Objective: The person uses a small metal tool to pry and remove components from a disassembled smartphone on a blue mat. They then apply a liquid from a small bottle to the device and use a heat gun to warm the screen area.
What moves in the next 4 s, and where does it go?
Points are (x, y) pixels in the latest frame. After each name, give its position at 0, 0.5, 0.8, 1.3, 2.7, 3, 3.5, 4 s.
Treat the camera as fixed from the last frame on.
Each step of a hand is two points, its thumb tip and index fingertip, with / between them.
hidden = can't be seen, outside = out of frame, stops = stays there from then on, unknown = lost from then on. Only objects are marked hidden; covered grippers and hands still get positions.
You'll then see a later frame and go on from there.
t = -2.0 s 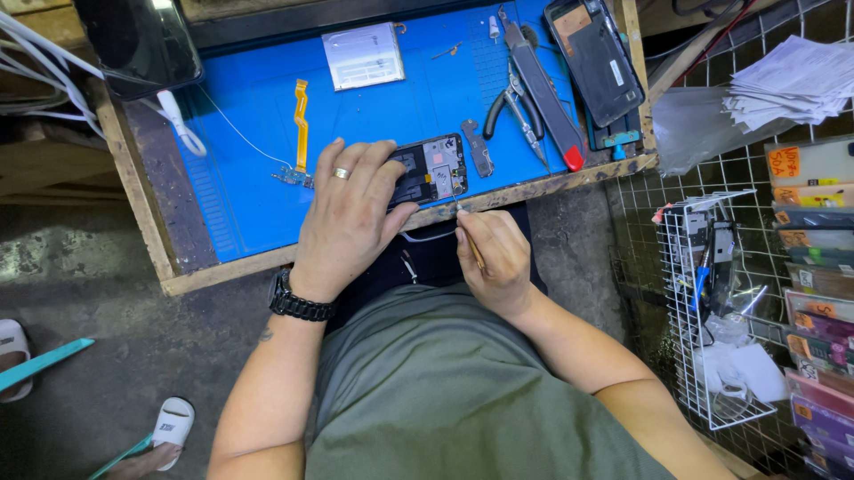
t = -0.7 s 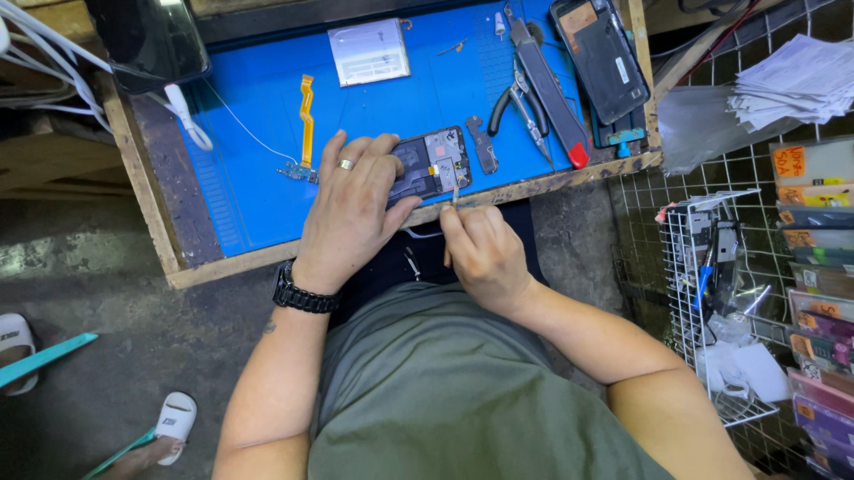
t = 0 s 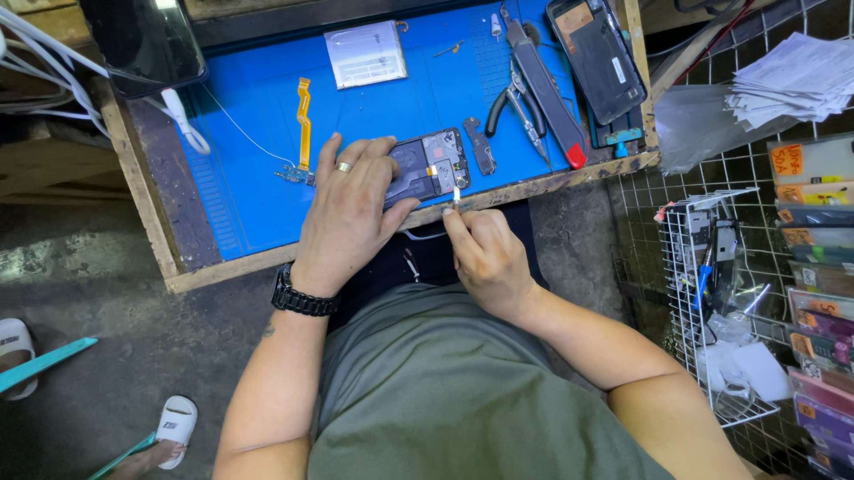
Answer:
thin pry tool with brown handle: (456, 201) (466, 207) (464, 206) (463, 204) (502, 229) (483, 232) (474, 220) (461, 206)
right hand: (462, 241)/(447, 207) (473, 242)/(457, 211) (472, 239)/(457, 212) (473, 237)/(458, 209) (485, 219)/(482, 204) (472, 224)/(465, 210) (471, 222)/(463, 204) (464, 218)/(449, 195)

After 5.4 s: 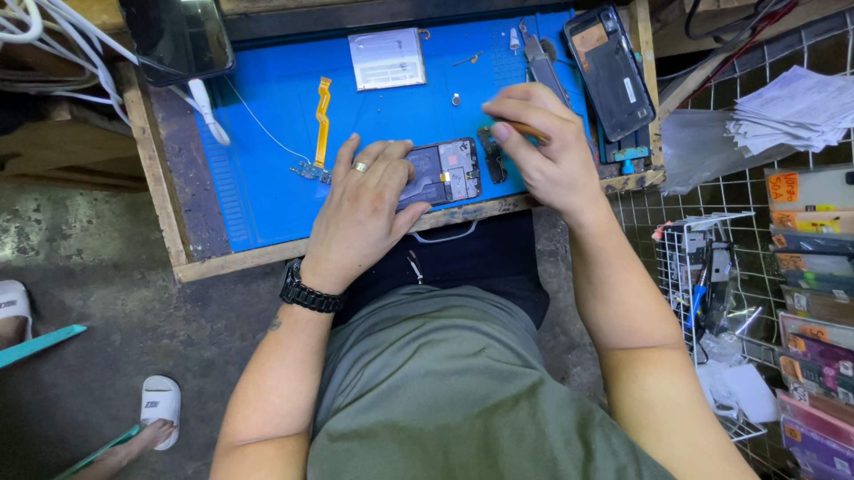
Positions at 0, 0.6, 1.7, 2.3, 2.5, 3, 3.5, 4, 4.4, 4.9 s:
thin pry tool with brown handle: (520, 128) (511, 209) (494, 189) (508, 206) (509, 209) (509, 209) (509, 208) (510, 205) stops
right hand: (495, 131)/(489, 113) (492, 199)/(494, 187) (484, 208)/(472, 187) (487, 200)/(487, 188) stops

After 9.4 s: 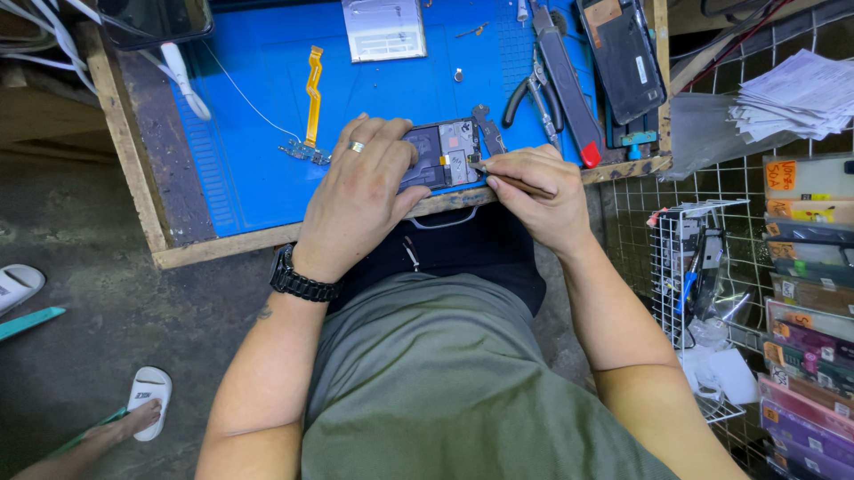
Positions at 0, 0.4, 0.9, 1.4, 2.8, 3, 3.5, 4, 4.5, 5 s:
thin pry tool with brown handle: (518, 183) (517, 186) (525, 173) (504, 171) (492, 173) (489, 175) (492, 175) (495, 173) (493, 175) (512, 164)
right hand: (489, 181)/(489, 169) (490, 182)/(490, 170) (513, 170)/(510, 152) (467, 165)/(485, 137) (463, 160)/(479, 131) (462, 160)/(479, 133) (464, 159)/(479, 133) (465, 158)/(482, 131) (464, 159)/(479, 132) (478, 159)/(496, 129)

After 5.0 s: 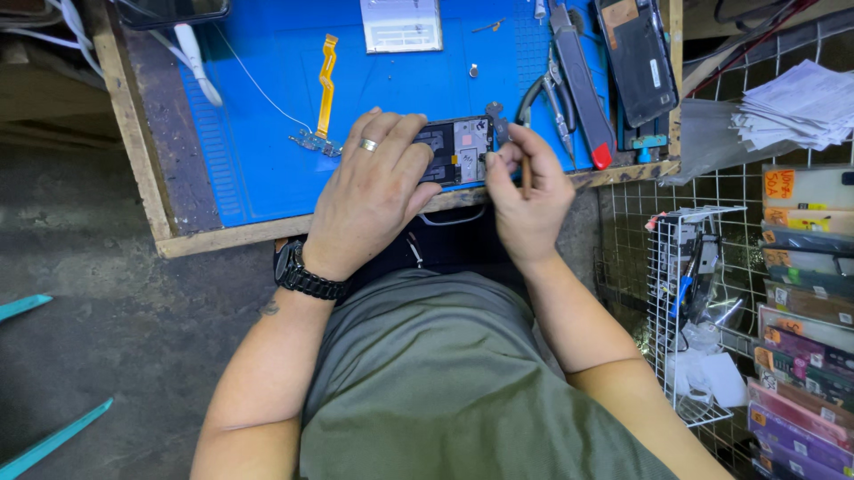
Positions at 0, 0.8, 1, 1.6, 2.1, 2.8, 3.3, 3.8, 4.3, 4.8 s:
thin pry tool with brown handle: (526, 163) (560, 155) (553, 130) (526, 49) (577, 142) (513, 167) (504, 165) (537, 177) (526, 201) (500, 222)
small dark and gold phone component: (492, 157) (519, 151) (515, 132) (493, 71) stops
left hand: (436, 196)/(425, 157) (435, 195)/(424, 158) (433, 195)/(424, 159) (434, 195)/(425, 158) (432, 194)/(422, 158) (431, 192)/(424, 154) (431, 194)/(423, 156) (431, 194)/(422, 156) (407, 169)/(432, 130) (355, 204)/(343, 193)
right hand: (492, 157)/(511, 128) (528, 155)/(534, 138) (521, 131)/(522, 116) (500, 66)/(495, 60) (548, 136)/(547, 120) (489, 189)/(496, 170) (488, 186)/(486, 170) (512, 186)/(515, 172) (513, 194)/(519, 175) (478, 207)/(488, 196)

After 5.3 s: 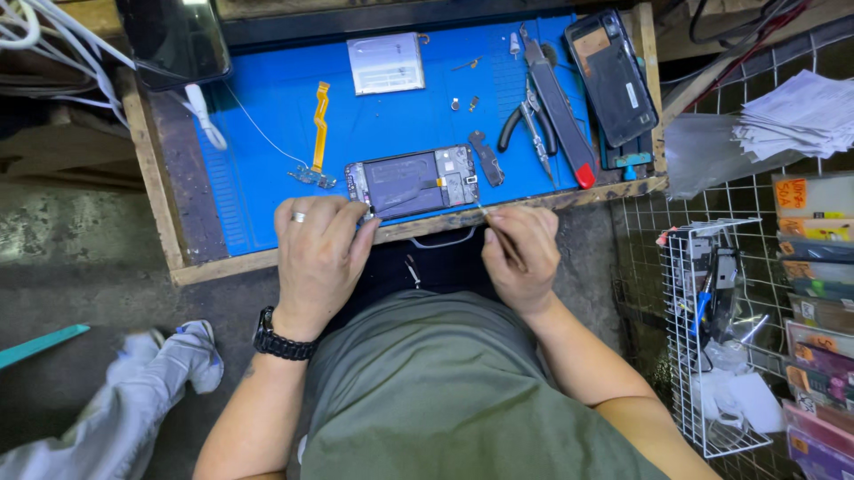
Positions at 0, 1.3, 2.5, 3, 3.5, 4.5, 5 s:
disassembled smartphone: (412, 183) (421, 178) (437, 203) (429, 169) (432, 178) (450, 161) (432, 170)
thin pry tool with brown handle: (502, 239) (499, 240) (509, 192) (531, 176) (534, 182) (568, 200) (542, 193)
left hand: (376, 224)/(365, 208) (363, 204)/(360, 190) (397, 223)/(399, 201) (391, 213)/(401, 196) (399, 222)/(408, 206) (413, 208)/(396, 145) (401, 215)/(389, 147)
right hand: (487, 230)/(495, 221) (481, 230)/(491, 224) (501, 171)/(516, 168) (521, 167)/(532, 169) (528, 164)/(535, 161) (547, 171)/(547, 162) (520, 198)/(525, 173)

